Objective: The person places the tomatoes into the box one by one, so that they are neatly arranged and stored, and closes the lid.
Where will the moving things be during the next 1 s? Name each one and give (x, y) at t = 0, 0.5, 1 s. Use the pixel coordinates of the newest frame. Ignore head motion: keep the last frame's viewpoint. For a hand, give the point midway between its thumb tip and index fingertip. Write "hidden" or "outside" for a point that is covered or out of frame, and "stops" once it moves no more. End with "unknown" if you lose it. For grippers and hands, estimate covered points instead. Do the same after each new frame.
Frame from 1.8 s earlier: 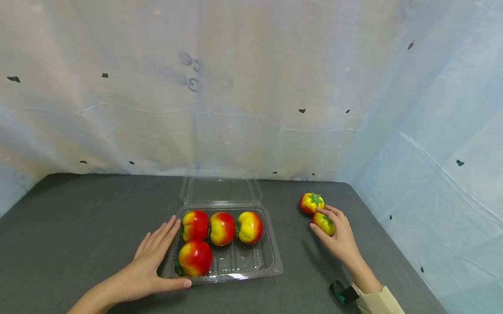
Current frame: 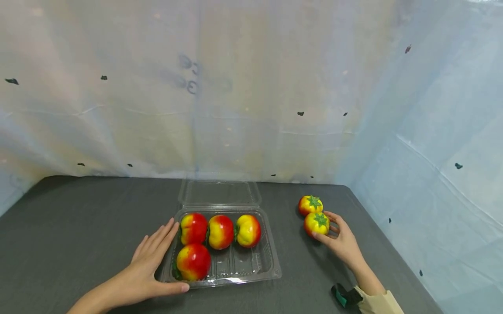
red and yellow tomato: (317, 225) (308, 219) (296, 218)
right hand: (317, 223) (307, 220) (295, 218)

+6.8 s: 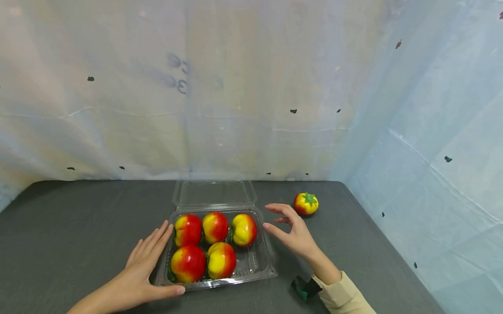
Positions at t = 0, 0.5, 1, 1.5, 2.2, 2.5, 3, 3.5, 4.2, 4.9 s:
red and yellow tomato: (306, 204) (306, 204) (306, 204) (306, 204) (306, 204) (306, 204) (305, 204) (302, 203) (294, 203) (283, 208)
right hand: (263, 218) (274, 209) (284, 201) (290, 199) (298, 196) (302, 197) (302, 200) (299, 199) (290, 199) (279, 205)

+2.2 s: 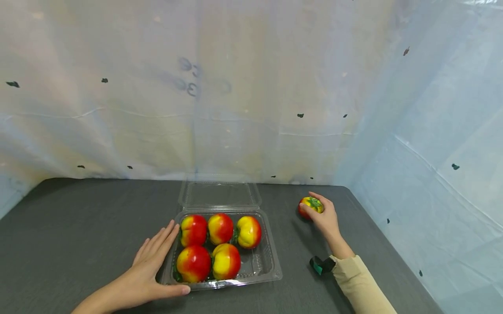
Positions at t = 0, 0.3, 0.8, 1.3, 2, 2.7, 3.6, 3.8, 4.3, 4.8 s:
red and yellow tomato: (311, 208) (311, 207) (310, 207) (307, 206) (299, 206) (288, 211) (271, 226) (268, 231) (263, 242) (256, 254)
right hand: (303, 199) (306, 201) (306, 204) (303, 202) (295, 203) (284, 208) (269, 225) (266, 230) (259, 241) (252, 253)

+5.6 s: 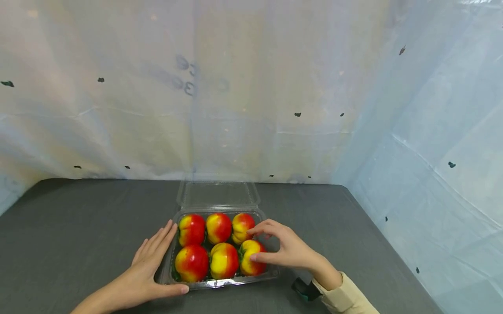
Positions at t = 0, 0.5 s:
right hand: (246, 246) (254, 206)

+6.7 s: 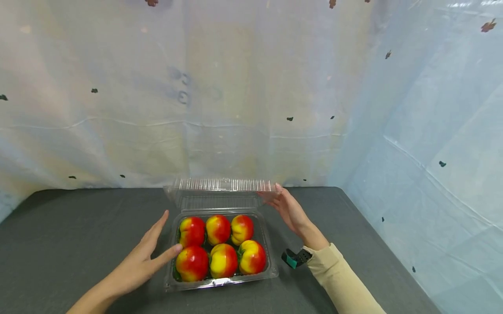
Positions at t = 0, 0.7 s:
left hand: (170, 228) (160, 195)

